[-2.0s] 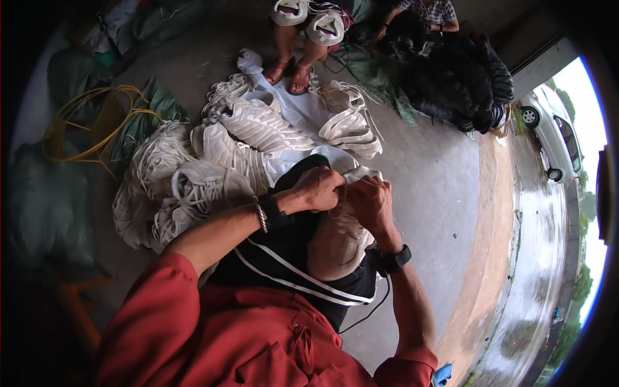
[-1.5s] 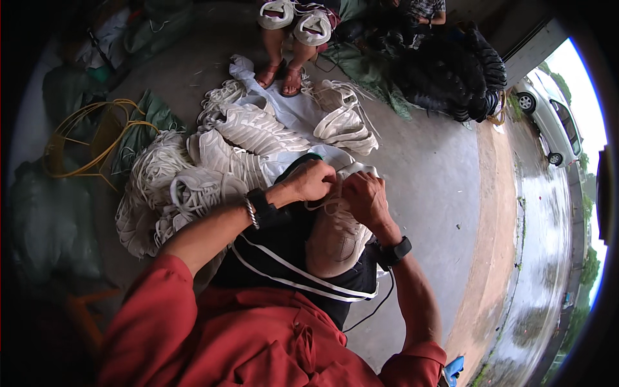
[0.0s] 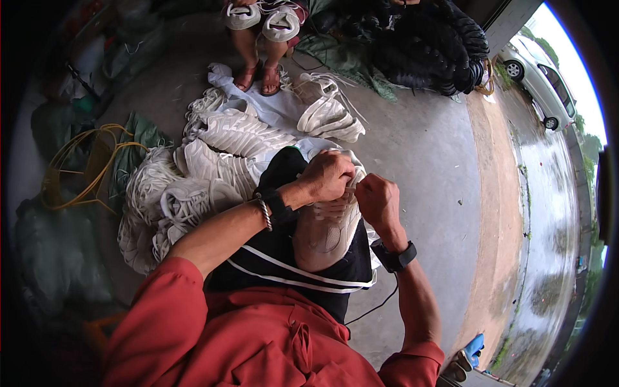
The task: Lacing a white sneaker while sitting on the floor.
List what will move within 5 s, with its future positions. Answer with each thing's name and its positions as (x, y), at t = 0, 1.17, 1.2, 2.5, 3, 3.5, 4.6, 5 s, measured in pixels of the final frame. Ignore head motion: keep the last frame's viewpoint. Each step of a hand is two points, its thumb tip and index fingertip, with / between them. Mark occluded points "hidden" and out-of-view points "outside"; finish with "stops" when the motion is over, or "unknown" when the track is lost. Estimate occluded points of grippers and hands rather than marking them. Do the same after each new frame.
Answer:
white laced sneaker upper: (329, 221) (330, 212) (330, 212) (330, 212) (332, 212) (346, 210) (356, 201) (431, 226)
white shoelace: (337, 200) (330, 185) (329, 184) (336, 190) (328, 185) (377, 186) (368, 203) (442, 227)
left hand: (348, 175)/(349, 174) (289, 157)/(288, 158) (282, 161)/(280, 162) (320, 176)/(321, 170) (290, 163)/(292, 162) (284, 165)/(287, 169) (338, 197)/(337, 165) (309, 180)/(303, 147)
right hand: (363, 184)/(365, 187) (364, 182)/(360, 171) (364, 181)/(359, 171) (376, 165)/(364, 170) (369, 151)/(365, 155) (384, 175)/(377, 168) (411, 174)/(385, 164) (477, 238)/(463, 223)

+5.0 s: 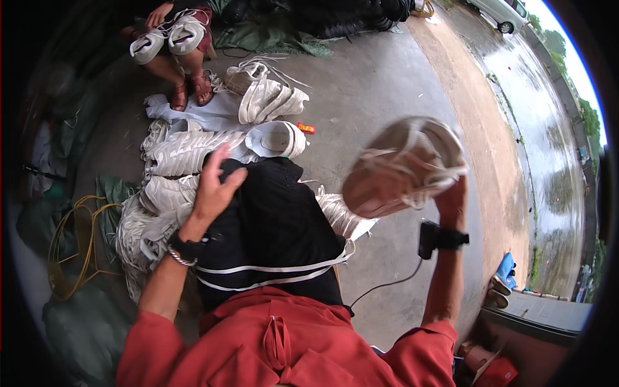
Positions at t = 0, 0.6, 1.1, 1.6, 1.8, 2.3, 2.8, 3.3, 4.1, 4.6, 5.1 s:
white laced sneaker upper: (404, 169) (382, 230) (383, 221) stops
white sneaker upper: (276, 139) (276, 139) (276, 139) (276, 139) (276, 139) (277, 140) (378, 163) (323, 206) (265, 200) (266, 203) (279, 192)
left hand: (244, 176)/(229, 145) (218, 196)/(197, 164) (174, 216)/(176, 219) (200, 215)/(205, 211) (194, 222)/(200, 221) (193, 232)/(195, 227) (184, 190)/(191, 186) (268, 227)/(290, 217) (265, 213)/(265, 198) (264, 229)/(261, 219) (259, 212)/(264, 209)
right hand: (461, 167)/(439, 154) (365, 241)/(370, 244) (373, 221)/(378, 217) (310, 180)/(310, 168) (292, 163)/(308, 154) (305, 158)/(306, 155) (379, 169)/(371, 162) (350, 179)/(347, 168) (310, 129)/(310, 127) (294, 143)/(292, 129) (319, 138)/(313, 129)

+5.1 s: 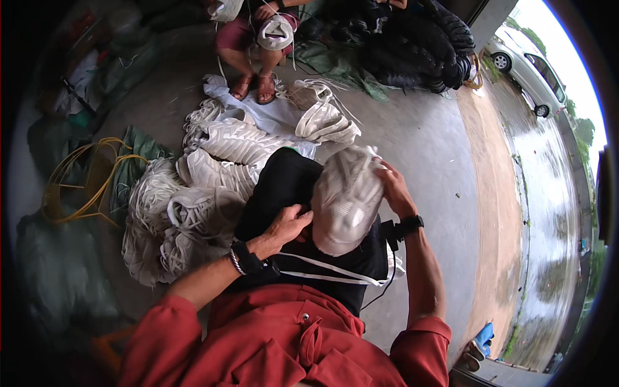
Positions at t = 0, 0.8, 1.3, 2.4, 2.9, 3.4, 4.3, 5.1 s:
white sneaker upper: (346, 200) (340, 210) (340, 212) (339, 212) (337, 215) (335, 218) (339, 205) (339, 205)
long flat white shoelace: (324, 271) (324, 271) (324, 271) (324, 271) (324, 271) (324, 271) (310, 270) (336, 223)
left hand: (312, 215)/(312, 214) (310, 203)/(311, 188) (322, 177)/(320, 170) (317, 186)/(316, 184) (326, 186)/(326, 171) (316, 186)/(313, 177) (301, 276)/(298, 269) (273, 215)/(272, 226)
right hand: (378, 170)/(372, 161) (351, 173)/(352, 157) (358, 174)/(351, 162) (342, 175)/(339, 162) (339, 177)/(343, 160) (328, 180)/(342, 153) (325, 282)/(319, 271) (472, 244)/(463, 251)

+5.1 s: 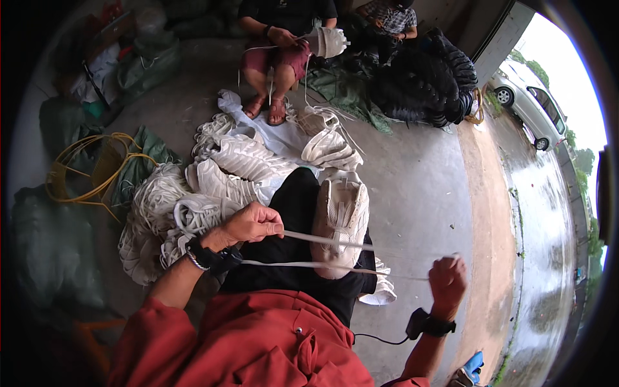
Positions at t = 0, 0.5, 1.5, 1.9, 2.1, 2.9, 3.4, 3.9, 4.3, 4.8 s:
long flat white shoelace: (334, 243) (330, 231) (335, 259) (328, 270) (325, 269) (319, 271) (355, 275) (387, 285) (353, 270) (349, 267)
left hand: (280, 223)/(278, 233) (296, 233)/(295, 237) (334, 239)/(329, 244) (328, 224)/(329, 219) (329, 219)/(328, 217) (317, 315)/(321, 312) (340, 293)/(356, 269) (314, 310)/(319, 302) (348, 291)/(370, 253) (327, 273)/(323, 278)
right hand: (460, 261)/(451, 267) (423, 234)/(427, 221) (352, 253)/(348, 243) (412, 255)/(413, 246) (364, 247)/(362, 243) (378, 250)/(371, 243) (362, 303)/(362, 301) (435, 267)/(432, 267) (354, 286)/(349, 281) (381, 267)/(376, 262)

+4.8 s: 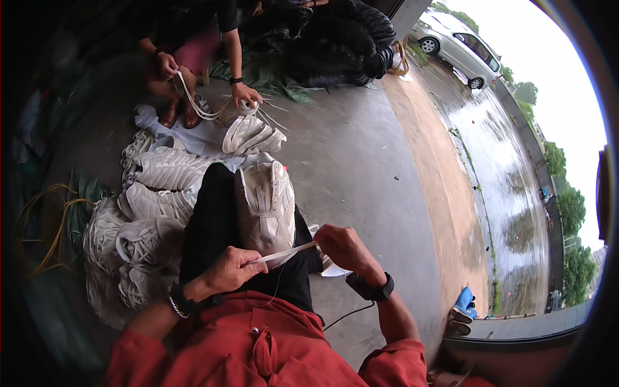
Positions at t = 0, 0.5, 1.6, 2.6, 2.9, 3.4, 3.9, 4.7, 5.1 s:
long flat white shoelace: (285, 254) (274, 245) (263, 214) (268, 208) (267, 207) (266, 206) (269, 205) (271, 210) (256, 212)
left hand: (264, 266)/(264, 272) (274, 248)/(267, 255) (250, 208)/(240, 215) (259, 209)/(248, 216) (260, 208)/(249, 216) (261, 209)/(249, 214) (259, 208)/(250, 214) (247, 211)/(244, 205) (129, 244)/(127, 240)
right hand: (322, 244)/(316, 239) (281, 241)/(278, 240) (277, 213)/(275, 211) (282, 210)/(278, 208) (278, 210)/(276, 210) (274, 209)/(270, 208) (275, 210)/(275, 207) (294, 207)/(292, 204) (311, 214)/(310, 208)

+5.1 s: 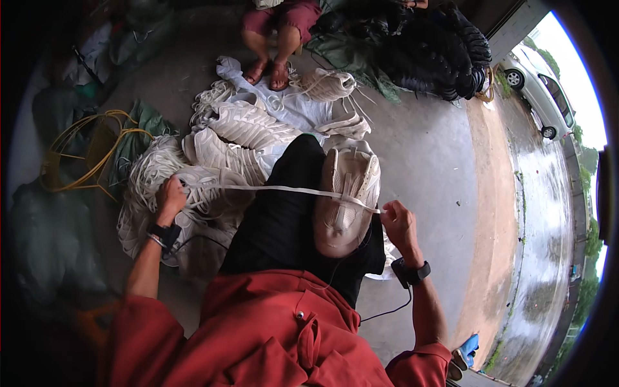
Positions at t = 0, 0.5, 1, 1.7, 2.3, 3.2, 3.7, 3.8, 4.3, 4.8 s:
long flat white shoelace: (334, 195) (342, 197) stops
left hand: (185, 187)/(183, 182) (291, 180)/(305, 186) (164, 176)/(164, 179) (96, 225)/(93, 226) (95, 247)/(96, 248) (324, 195)/(321, 199) (326, 201)/(322, 205) (326, 200)/(322, 204) (328, 195)/(323, 197) (325, 196)/(322, 198)
right hand: (386, 215)/(387, 209) (395, 205)/(393, 201) (463, 222)/(459, 218) (502, 290)/(501, 290) (495, 322)/(494, 325) (405, 219)/(403, 216) (364, 211)/(360, 211) (365, 210)/(361, 211) (368, 204)/(367, 203) (362, 223)/(358, 221)

